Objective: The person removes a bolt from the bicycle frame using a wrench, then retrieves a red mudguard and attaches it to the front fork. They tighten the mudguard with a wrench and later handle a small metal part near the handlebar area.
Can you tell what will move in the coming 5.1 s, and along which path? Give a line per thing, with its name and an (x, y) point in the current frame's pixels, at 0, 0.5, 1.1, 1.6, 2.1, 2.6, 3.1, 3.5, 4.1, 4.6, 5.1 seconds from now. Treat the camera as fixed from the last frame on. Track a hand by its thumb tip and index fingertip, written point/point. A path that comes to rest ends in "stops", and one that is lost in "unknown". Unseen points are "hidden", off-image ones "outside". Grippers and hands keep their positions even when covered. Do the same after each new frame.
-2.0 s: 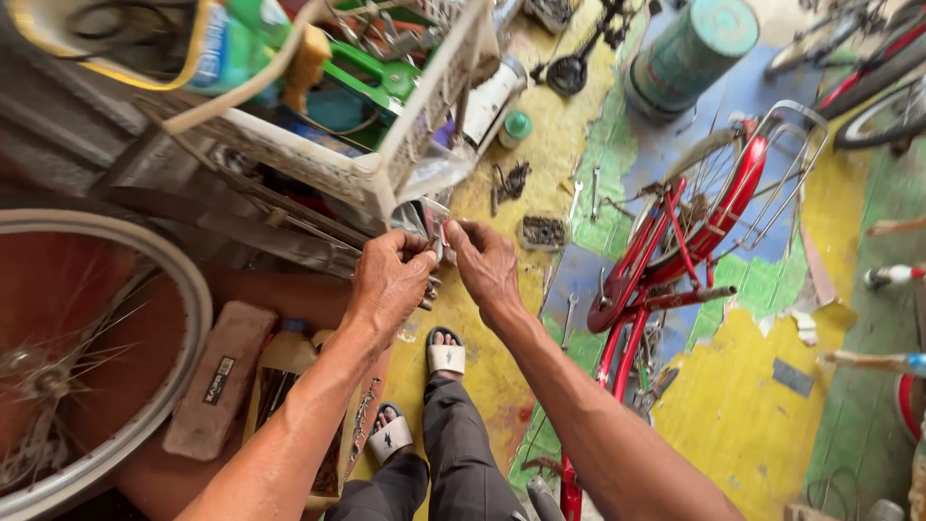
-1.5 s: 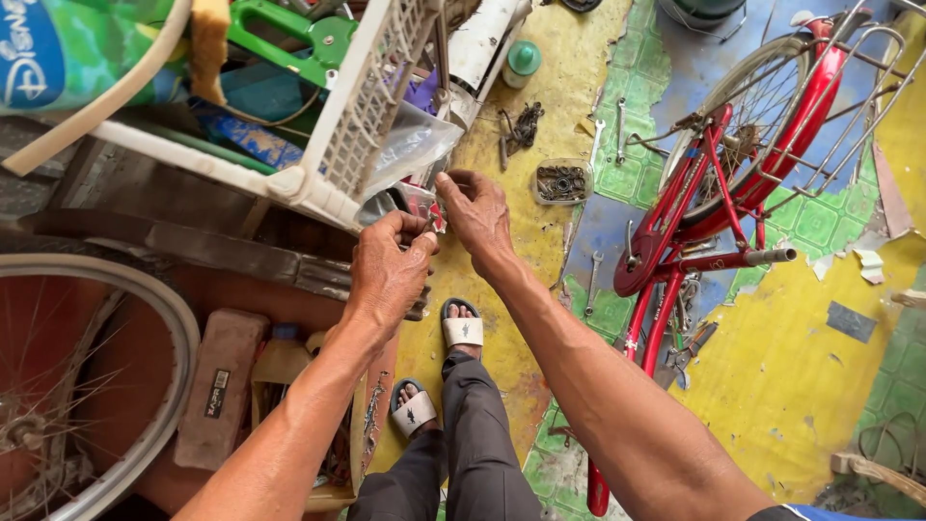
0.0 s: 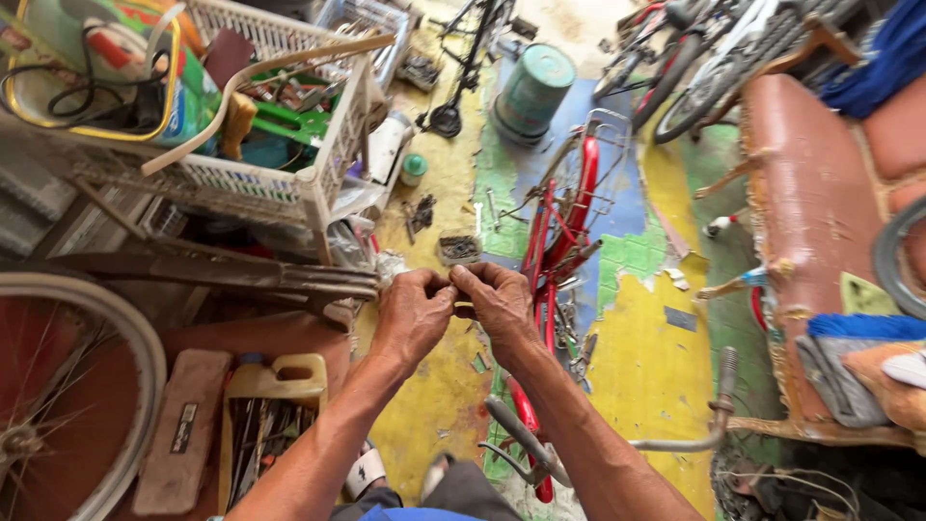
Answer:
small metal bolt with nut and washers: (450, 282) (553, 304) (653, 333) (732, 394) (776, 386) (763, 325) (732, 320) (719, 355) (666, 341) (687, 332) (674, 349)
left hand: (455, 284)/(448, 290) (560, 309)/(548, 314) (654, 337)/(642, 334) (734, 396)/(714, 394) (774, 398)/(758, 374) (774, 333)/(747, 323) (738, 327)/(714, 324) (724, 363)/(700, 360) (682, 348)/(660, 347) (691, 335)/(672, 340) (678, 351)/(661, 353)
right hand: (457, 268)/(450, 276) (565, 290)/(552, 294) (670, 334)/(653, 336) (750, 398)/(733, 396) (807, 393)/(789, 391) (783, 314)/(766, 318) (755, 308)/(727, 315) (743, 343)/(713, 346) (682, 332)/(660, 340) (712, 323)/(679, 329) (694, 344)/(666, 343)

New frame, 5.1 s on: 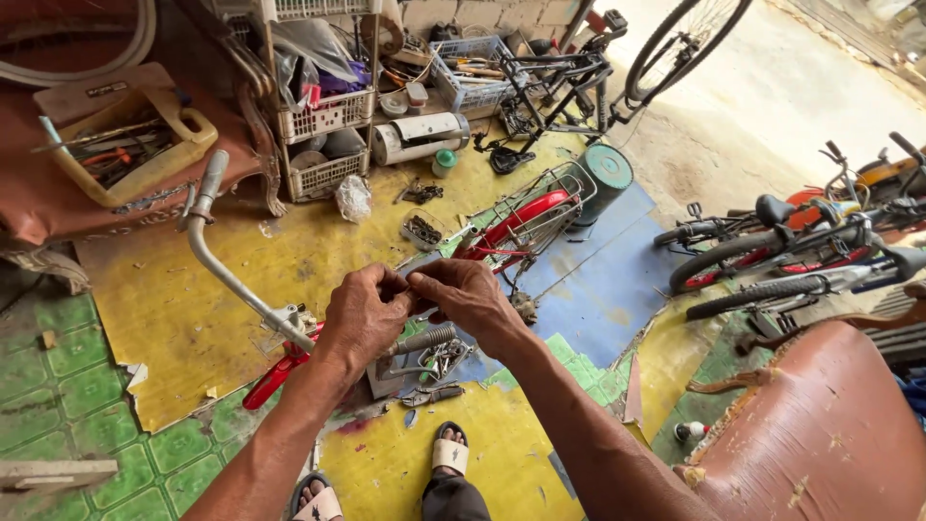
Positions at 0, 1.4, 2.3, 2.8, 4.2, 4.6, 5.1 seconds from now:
small metal bolt with nut and washers: (407, 288) (483, 282) (385, 499) outside outside outside outside
left hand: (410, 295)/(402, 295) (483, 297)/(472, 296) outside outside outside outside outside
right hand: (413, 278)/(406, 280) (494, 271)/(486, 280) (533, 510)/(522, 508) (529, 502)/(525, 502) (574, 504)/(581, 506) (594, 507)/(600, 507) (585, 495)/(593, 498)

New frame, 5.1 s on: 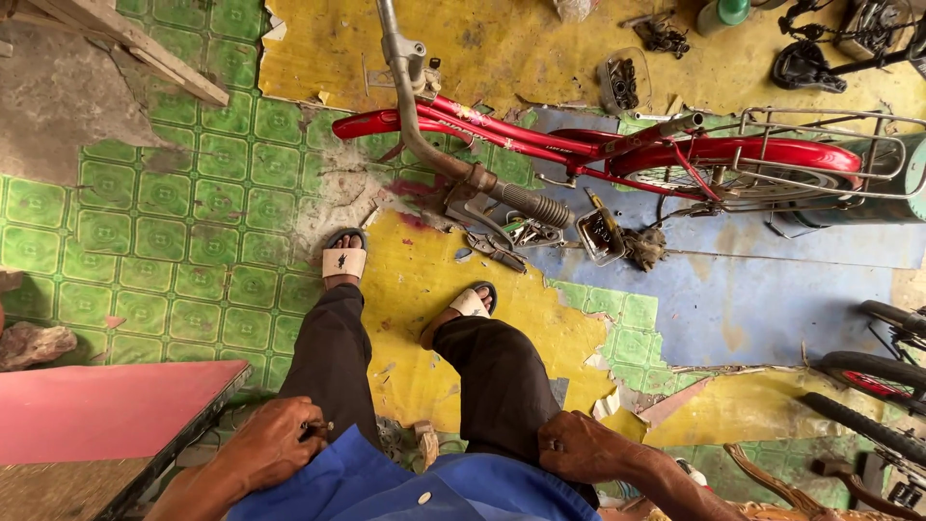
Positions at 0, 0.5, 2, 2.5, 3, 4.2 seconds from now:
small metal bolt with nut and washers: (321, 427) hidden (434, 191) (431, 141) (426, 99) (433, 105)
left hand: (324, 445)/(323, 427) (305, 487)/(305, 475) (436, 204)/(434, 187) (418, 161)/(423, 140) (418, 123)/(415, 110) (420, 116)/(420, 99)
right hand: (547, 457)/(552, 462) (554, 456)/(556, 457) (442, 192)/(444, 184) (438, 150)/(442, 147) (436, 111)/(436, 109) (443, 101)/(446, 108)

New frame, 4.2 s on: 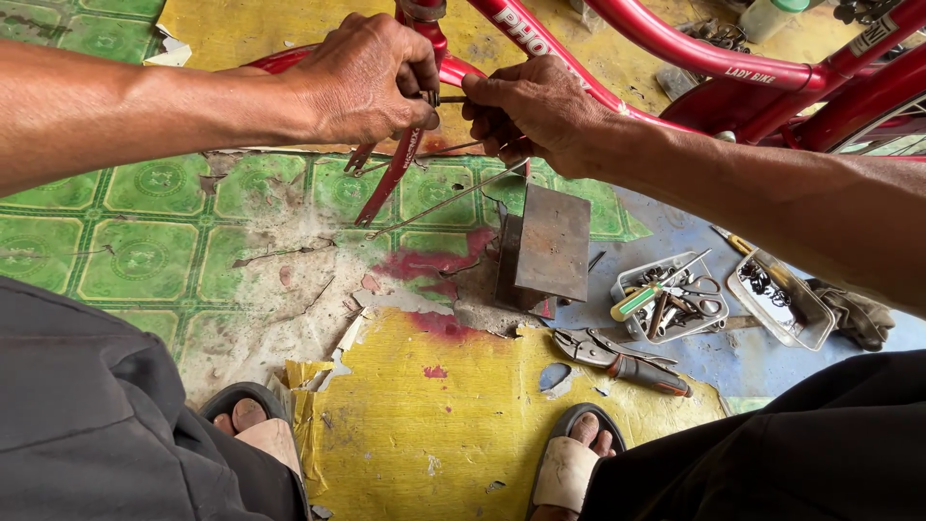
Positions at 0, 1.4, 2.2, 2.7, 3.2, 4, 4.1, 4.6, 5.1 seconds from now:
left hand: (428, 118)/(423, 92) (423, 123)/(415, 93) (431, 128)/(426, 93) (426, 126)/(418, 100) (432, 121)/(424, 102) (436, 123)/(426, 101) (434, 126)/(426, 101) (427, 123)/(419, 100) (432, 128)/(422, 112)
right hand: (466, 83)/(468, 112) (457, 95)/(459, 98) (457, 92)/(453, 97) (467, 88)/(462, 95) (449, 111)/(447, 104) (445, 123)/(442, 111) (456, 106)/(447, 106) (474, 79)/(484, 119) (471, 104)/(472, 100)

